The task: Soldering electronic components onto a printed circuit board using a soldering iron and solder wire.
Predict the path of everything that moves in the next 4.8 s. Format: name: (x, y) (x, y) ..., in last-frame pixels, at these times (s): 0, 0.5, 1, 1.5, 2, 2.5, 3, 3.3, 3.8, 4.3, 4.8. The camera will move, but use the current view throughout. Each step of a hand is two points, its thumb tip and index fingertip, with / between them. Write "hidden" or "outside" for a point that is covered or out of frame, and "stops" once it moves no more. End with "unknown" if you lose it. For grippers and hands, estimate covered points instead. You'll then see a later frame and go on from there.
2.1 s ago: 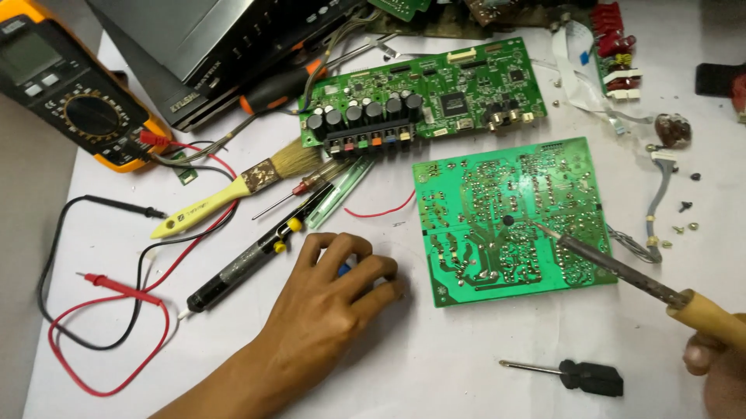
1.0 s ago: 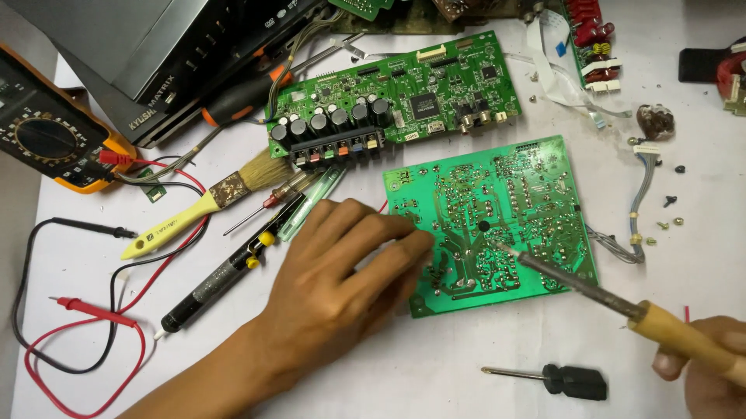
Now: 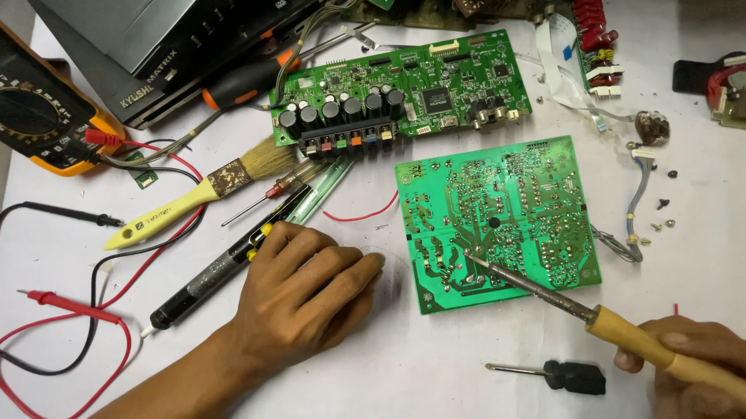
right hand: (713, 386)/(674, 337) (715, 389)/(675, 338) (706, 382)/(677, 339) (724, 395)/(684, 341) (726, 393)/(686, 341) outside/(691, 341) (716, 383)/(687, 343) (738, 387)/(694, 342) (738, 392)/(687, 342) outside/(693, 340) (713, 385)/(683, 337)

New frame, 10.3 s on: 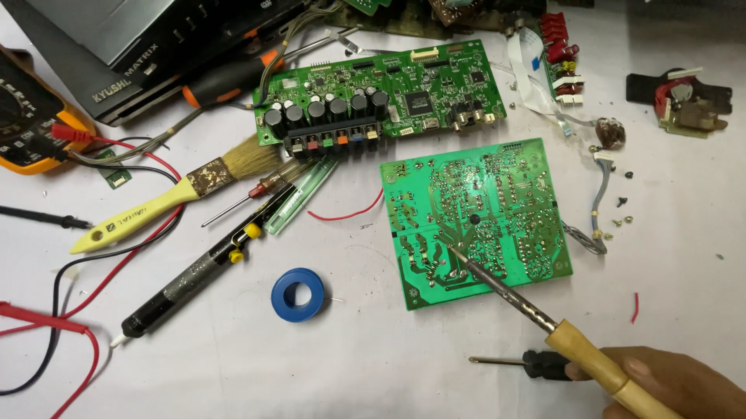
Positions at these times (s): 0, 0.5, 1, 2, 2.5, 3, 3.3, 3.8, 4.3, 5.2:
soldering iron with wooden handle: (561, 336) (567, 334) (568, 339) (569, 340) (568, 336) (575, 323) (584, 306) (585, 302) (587, 302) (645, 285)
right hand: (626, 351)/(576, 380) (638, 347)/(585, 371) (621, 386)/(587, 376) (626, 395)/(588, 376) (630, 366)/(588, 385) (698, 397)/(653, 334) (692, 365)/(657, 314) (693, 357)/(656, 312) (697, 362)/(662, 310) (694, 316)/(705, 292)

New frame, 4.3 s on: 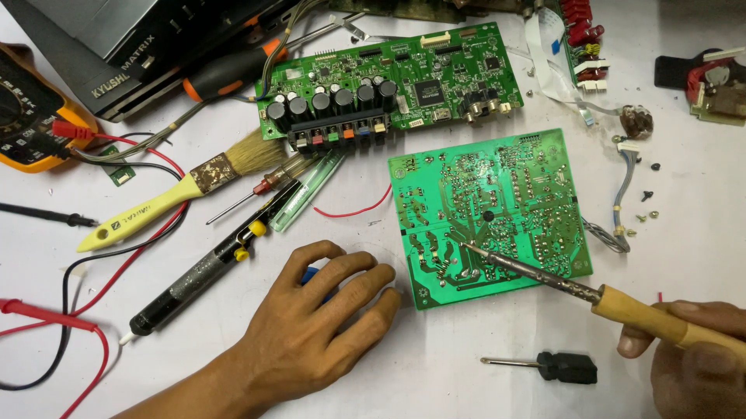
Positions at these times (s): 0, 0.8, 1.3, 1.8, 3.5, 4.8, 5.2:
soldering iron with wooden handle: (601, 299) (664, 281) outside outside (672, 202) (602, 273) (595, 282)
left hand: (389, 301)/(389, 301) (385, 306)/(389, 300) (403, 307)/(383, 307) (556, 378)/(560, 359) (417, 223)/(431, 214) (469, 231)/(468, 216) (469, 228)/(469, 219)
right hand: (720, 364)/(683, 308) (717, 313)/(730, 289) outside outside (700, 277)/outside (708, 320)/(685, 280) (685, 319)/(664, 309)

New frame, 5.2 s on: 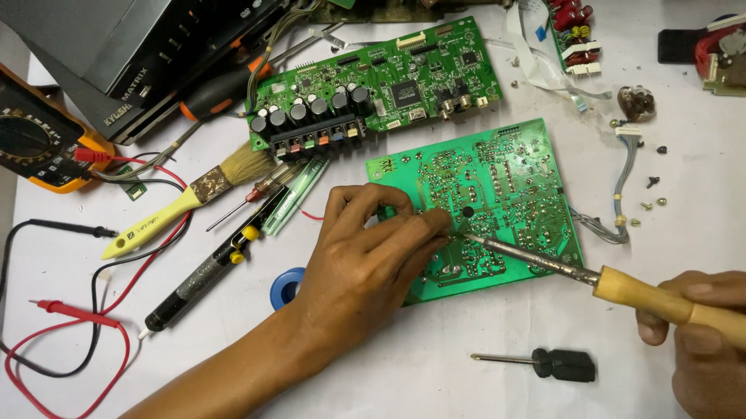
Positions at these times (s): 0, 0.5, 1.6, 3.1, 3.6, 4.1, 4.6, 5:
left hand: (445, 233)/(443, 224) (446, 234)/(449, 217) (359, 213)/(375, 195) (421, 263)/(439, 235) (422, 265)/(441, 234) (422, 263)/(444, 233) (414, 253)/(429, 232) (419, 256)/(434, 232)
right hand: (698, 321)/(680, 309) (703, 330)/(702, 294) (695, 332)/(691, 305) (687, 334)/(692, 300) (689, 343)/(690, 306) (690, 335)/(696, 298) (718, 352)/(691, 299) (693, 338)/(691, 304)

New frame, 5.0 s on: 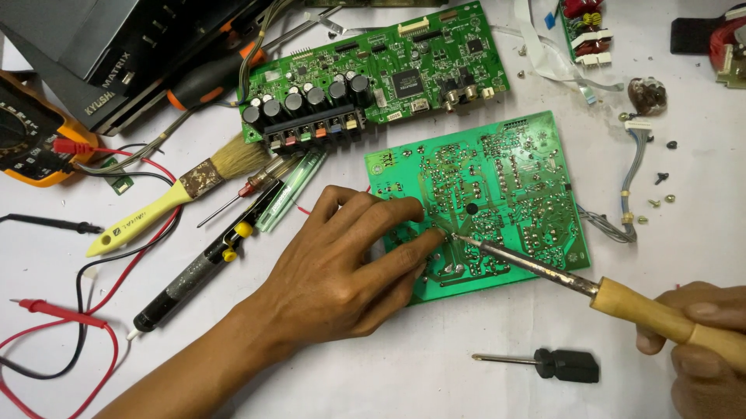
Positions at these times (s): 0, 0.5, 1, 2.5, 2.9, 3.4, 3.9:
left hand: (422, 259)/(439, 234) (421, 257)/(438, 232) (418, 253)/(435, 231) (418, 251)/(435, 229) (418, 252)/(435, 230) (371, 199)/(380, 183) (371, 201)/(379, 180)
right hand: (701, 341)/(700, 306) (695, 341)/(703, 300) (693, 342)/(697, 307) (703, 347)/(702, 295) (711, 320)/(674, 326) (725, 347)/(700, 302) (717, 315)/(680, 323)

